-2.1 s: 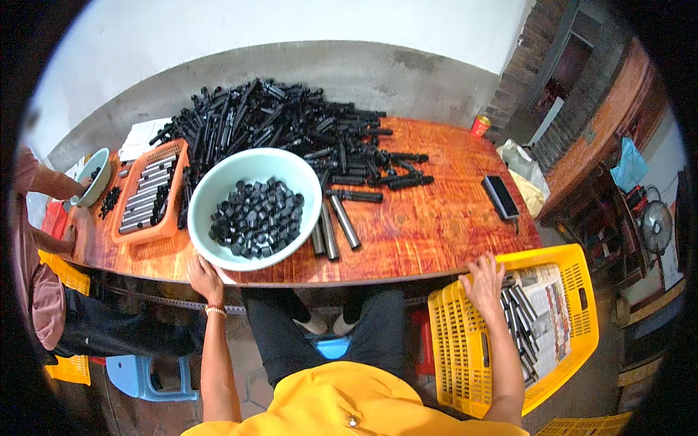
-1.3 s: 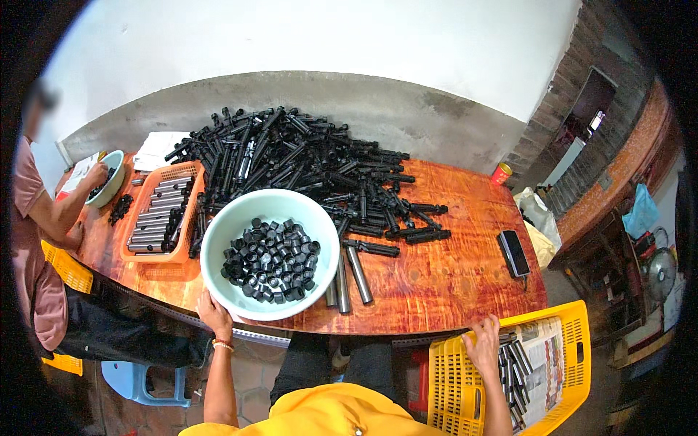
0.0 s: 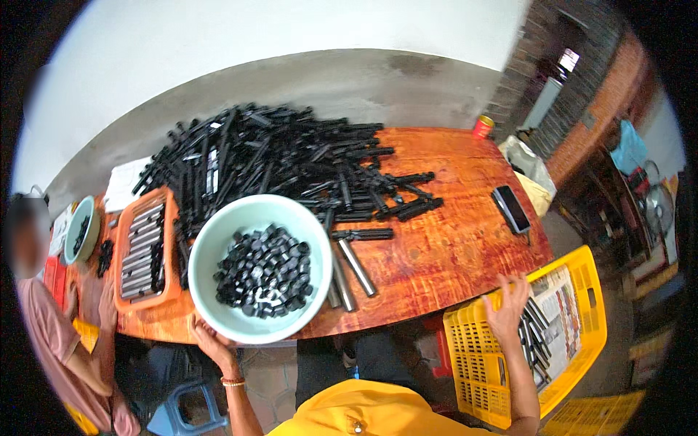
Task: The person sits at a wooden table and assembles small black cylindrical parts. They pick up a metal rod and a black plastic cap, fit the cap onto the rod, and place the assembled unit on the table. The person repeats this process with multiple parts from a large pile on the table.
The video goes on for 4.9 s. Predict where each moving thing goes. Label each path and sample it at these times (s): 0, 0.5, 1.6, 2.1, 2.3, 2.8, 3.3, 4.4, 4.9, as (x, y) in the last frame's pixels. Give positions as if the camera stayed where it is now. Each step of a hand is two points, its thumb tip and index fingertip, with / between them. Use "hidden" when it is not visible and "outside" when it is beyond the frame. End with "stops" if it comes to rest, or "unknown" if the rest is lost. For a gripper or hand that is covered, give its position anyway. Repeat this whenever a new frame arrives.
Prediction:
metal tube with side hole: (357, 266) (357, 266) (357, 266) (357, 266) (375, 275) (345, 300) (349, 296) (355, 276) (374, 283)
black plastic insert rod: (364, 234) (364, 234) (361, 273) (407, 267) (404, 281) (412, 281) (394, 301) (386, 318) (396, 324)
left hand: (199, 325)/(194, 314) (220, 315)/(220, 307) (339, 304)/(327, 280) (358, 299)/(336, 276) (368, 297)/(352, 273) (356, 299)/(357, 293) (360, 305)/(361, 293) (364, 275)/(363, 263) (387, 288)/(383, 278)
right hand: (488, 297)/(502, 279) (379, 240)/(383, 223) (363, 283)/(376, 267) (391, 276)/(394, 279) (386, 296)/(386, 294) (415, 276)/(403, 281) (396, 299)/(386, 293) (391, 327)/(382, 328) (392, 326)/(386, 332)

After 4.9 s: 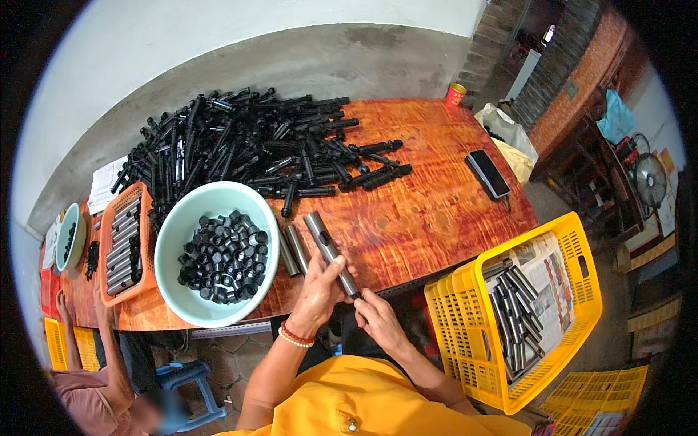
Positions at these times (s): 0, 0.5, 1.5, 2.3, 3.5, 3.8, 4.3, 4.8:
metal tube with side hole: (332, 255) (338, 260) (342, 268) (312, 265) (295, 268) (291, 267) (297, 264) (334, 275)
black plastic insert rod: (358, 298) (362, 301) (367, 308) (365, 310) (349, 306) (354, 305) (362, 300) hidden
left hand: (344, 259)/(341, 249) (352, 264)/(349, 253) (357, 273)/(354, 263) (316, 247)/(324, 270) (300, 249)/(296, 272) (292, 247)/(290, 272) (306, 245)/(303, 270) (338, 256)/(332, 280)
right hand: (357, 301)/(352, 308) (361, 301)/(354, 305) (365, 308)/(360, 319) (361, 320)/(365, 304) (362, 315)/(362, 299) (353, 325)/(364, 285) (436, 337)/(424, 267) (397, 300)/(387, 249)

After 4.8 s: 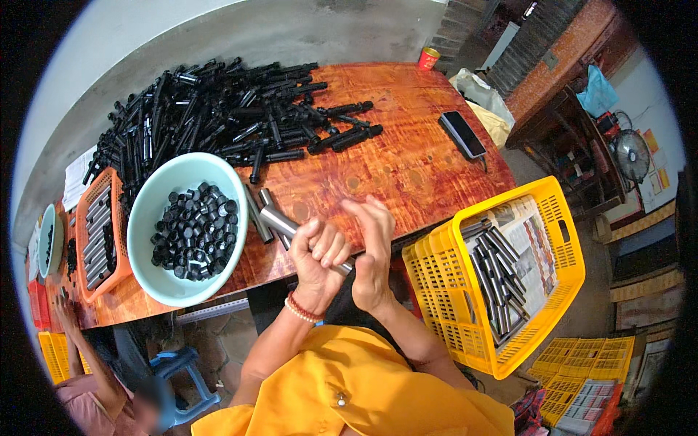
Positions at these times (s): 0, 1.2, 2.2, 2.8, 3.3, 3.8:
metal tube with side hole: (305, 239) (287, 244) (319, 242) (312, 246) (299, 242) (302, 239)
black plastic insert rod: hidden (334, 278) hidden (352, 274) (338, 274) hidden
left hand: (307, 216)/(302, 242) (288, 227)/(285, 251) (315, 223)/(308, 247) (318, 223)/(314, 242) (306, 221)/(303, 245) (324, 227)/(315, 245)
right hand: (370, 256)/(358, 205) (320, 287)/(341, 281) (358, 275)/(379, 220) (395, 263)/(399, 217) (382, 253)/(376, 221) (381, 244)/(361, 236)

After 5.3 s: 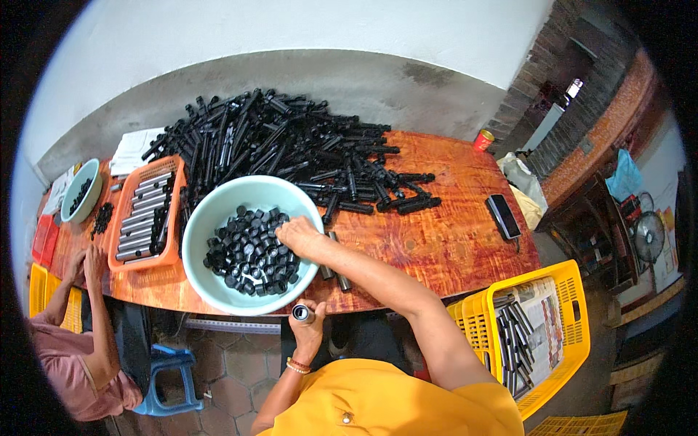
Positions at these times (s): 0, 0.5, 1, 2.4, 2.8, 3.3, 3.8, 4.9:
metal tube with side hole: (303, 316) (363, 301) (387, 280) hidden hidden (386, 286) hidden (400, 284)
black plastic cap: hidden (383, 252) (403, 268) hidden hidden (387, 283) hidden (414, 274)
left hand: (323, 304)/(314, 313) (384, 294)/(371, 301) (401, 281)/(397, 269) (391, 286)/(390, 270) (395, 289)/(394, 273) (398, 283)/(395, 278) (391, 282)/(388, 275) (413, 285)/(405, 277)
right hand: (290, 239)/(285, 236) (382, 265)/(380, 243) (405, 280)/(399, 262) (347, 275)/(369, 273) (348, 272)/(372, 275) (361, 251)/(367, 258) (353, 286)/(363, 281) (419, 233)/(403, 230)

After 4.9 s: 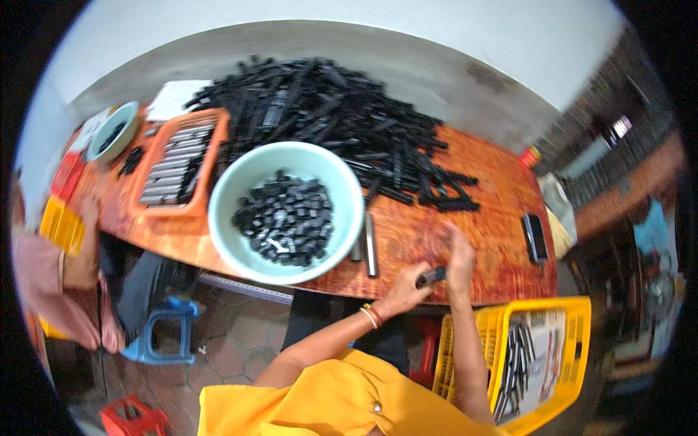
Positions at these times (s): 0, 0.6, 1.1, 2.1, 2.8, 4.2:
metal tube with side hole: (424, 280) (217, 170) hidden hidden hidden hidden
black plastic cap: (440, 274) (224, 151) hidden hidden hidden hidden
left hand: (437, 284)/(430, 275) (221, 196)/(215, 180) (173, 157)/(178, 153) (228, 302)/(224, 296) (336, 349)/(333, 342) (366, 327)/(359, 326)
right hand: (456, 233)/(439, 227) (428, 264)/(437, 256) (428, 264)/(437, 258) (421, 259)/(431, 254) (423, 256)/(433, 248) (422, 274)/(431, 265)

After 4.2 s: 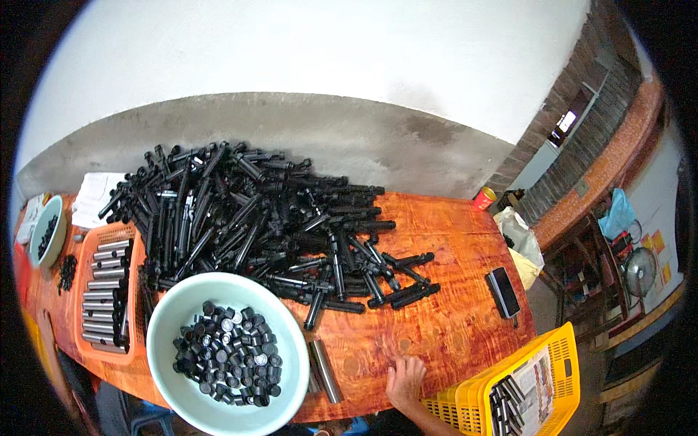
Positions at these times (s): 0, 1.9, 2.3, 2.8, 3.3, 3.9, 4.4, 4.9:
bunch of black plastic rods: hidden hidden (288, 226) (288, 226) (302, 232) (345, 248) (357, 248) (350, 259)
left hand: (343, 408)/(335, 406) (341, 383)/(319, 358) (332, 380)/(314, 358) (335, 380)/(319, 358) (334, 378)/(317, 357) (329, 379)/(313, 356) (330, 380)/(311, 356) (332, 393)/(316, 375)
right hand: (389, 371)/(396, 360) (387, 353)/(393, 346) (282, 263)/(291, 233) (266, 246)/(253, 211) (287, 254)/(286, 228) (326, 267)/(329, 246) (358, 254)/(364, 230) (404, 317)/(404, 309)

